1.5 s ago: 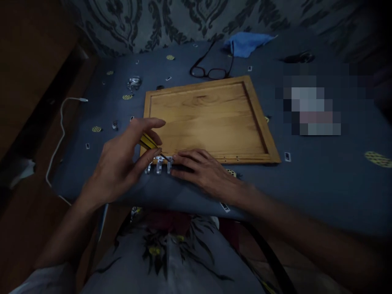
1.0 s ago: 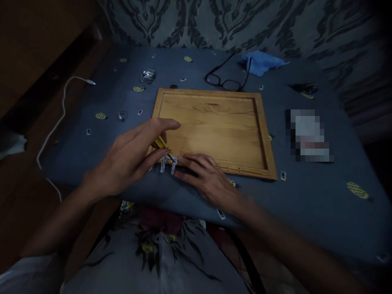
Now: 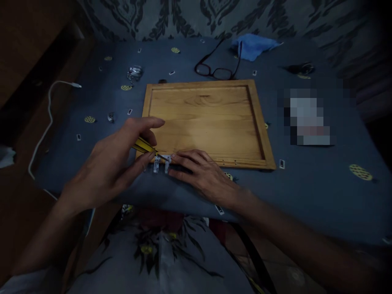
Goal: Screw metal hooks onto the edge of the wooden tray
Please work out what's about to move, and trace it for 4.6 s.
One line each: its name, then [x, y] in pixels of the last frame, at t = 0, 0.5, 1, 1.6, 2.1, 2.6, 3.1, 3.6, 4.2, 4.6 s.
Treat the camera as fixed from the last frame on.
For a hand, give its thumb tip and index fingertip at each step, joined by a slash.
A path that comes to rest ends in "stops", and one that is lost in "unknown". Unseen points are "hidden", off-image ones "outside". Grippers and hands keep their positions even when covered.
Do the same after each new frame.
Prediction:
yellow and black screwdriver: [148, 148] [146, 146] [150, 145] [151, 148] [150, 144] [158, 141] [154, 144] [152, 141] [151, 145] [148, 140]
left hand: [152, 152]/[163, 124] [155, 148]/[163, 118] [157, 150]/[166, 119] [158, 152]/[170, 123] [160, 146]/[172, 123] [175, 151]/[166, 129] [172, 150]/[169, 134] [169, 157]/[165, 115] [167, 158]/[168, 125] [165, 154]/[165, 117]

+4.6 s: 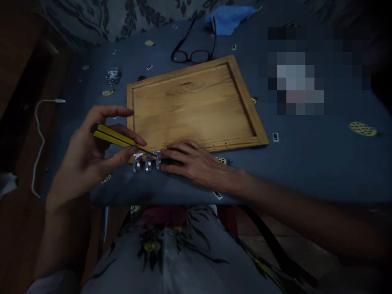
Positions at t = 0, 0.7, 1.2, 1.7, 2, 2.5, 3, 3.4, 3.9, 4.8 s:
yellow and black screwdriver: [122, 140] [131, 138] [135, 139] [138, 140] [135, 139] [127, 139] [130, 138] [136, 142] [139, 141] [141, 142]
left hand: [144, 151]/[135, 115] [150, 148]/[140, 117] [151, 150]/[147, 140] [153, 149]/[148, 139] [149, 149]/[145, 131] [145, 151]/[135, 115] [151, 151]/[139, 121] [151, 152]/[150, 143] [151, 153]/[151, 139] [153, 153]/[151, 143]

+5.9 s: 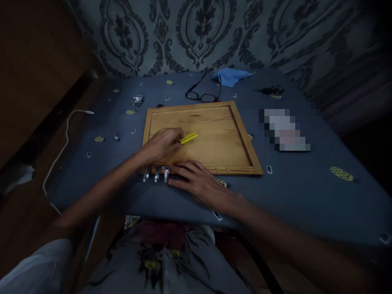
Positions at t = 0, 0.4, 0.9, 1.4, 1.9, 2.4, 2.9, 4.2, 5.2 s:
yellow and black screwdriver: [183, 140] [178, 143] [178, 143] [177, 144] [186, 139] [195, 143] [187, 155] [164, 150] [171, 151]
left hand: [178, 145]/[181, 141] [169, 188]/[165, 165] [171, 184]/[167, 168] [171, 184]/[167, 169] [172, 184]/[166, 169] [171, 182]/[167, 168] [172, 182]/[167, 167] [169, 180]/[165, 167] [169, 180]/[166, 167]
right hand: [182, 185]/[165, 180] [180, 184]/[166, 181] [181, 184]/[166, 181] [193, 153]/[182, 141] [192, 142]/[190, 135] [188, 143]/[190, 145] [184, 154]/[184, 156] [160, 145]/[148, 137] [160, 151]/[171, 150]

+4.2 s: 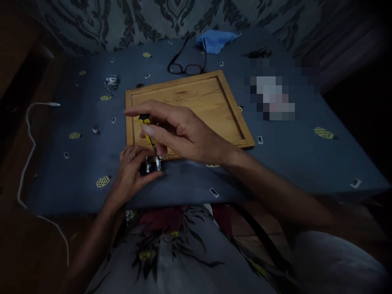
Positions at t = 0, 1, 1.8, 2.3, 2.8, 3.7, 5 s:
yellow and black screwdriver: [149, 136] [158, 136] [161, 134] [152, 143] [146, 145] [163, 136] [153, 139]
right hand: [142, 130]/[124, 123] [143, 138]/[157, 135] [150, 130]/[162, 130] [165, 151]/[152, 134] [160, 156]/[150, 141] [173, 142]/[172, 128] [160, 144]/[162, 134]

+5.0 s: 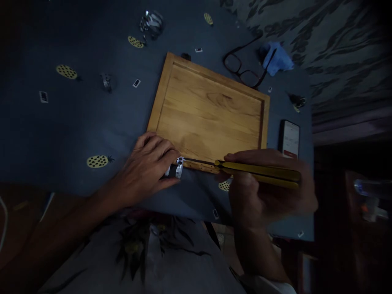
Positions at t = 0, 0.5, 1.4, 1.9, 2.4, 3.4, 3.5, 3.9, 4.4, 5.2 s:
yellow and black screwdriver: [242, 170] [235, 173] [223, 180] [225, 182] [284, 183] [236, 171] [231, 166] [226, 167] stops
left hand: [178, 173]/[178, 159] [176, 172]/[179, 159] [181, 173]/[178, 160] [178, 174]/[178, 159] [180, 175]/[180, 158] [182, 176]/[180, 156] [181, 175]/[180, 157] [182, 176]/[181, 155] [178, 173]/[178, 158] [228, 178]/[242, 144]
right hand: [227, 168]/[243, 160] [224, 174]/[232, 165] [201, 181]/[208, 172] [205, 182]/[205, 169] [207, 177]/[216, 162] [212, 172]/[220, 170] [208, 172]/[214, 166] [221, 181]/[212, 176] [207, 173]/[214, 171] [210, 172]/[219, 171]

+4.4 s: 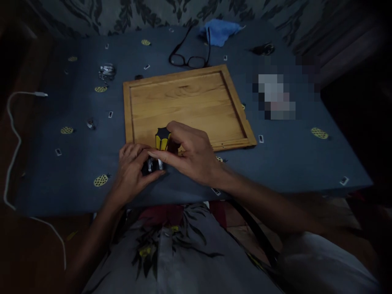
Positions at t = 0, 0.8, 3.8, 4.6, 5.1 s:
yellow and black screwdriver: [162, 142] [165, 142] hidden [149, 145] [153, 147]
left hand: [164, 167]/[158, 155] [152, 149]/[149, 123] unknown
right hand: [147, 152]/[164, 150] [151, 151]/[168, 149] [155, 174]/[158, 154] stops

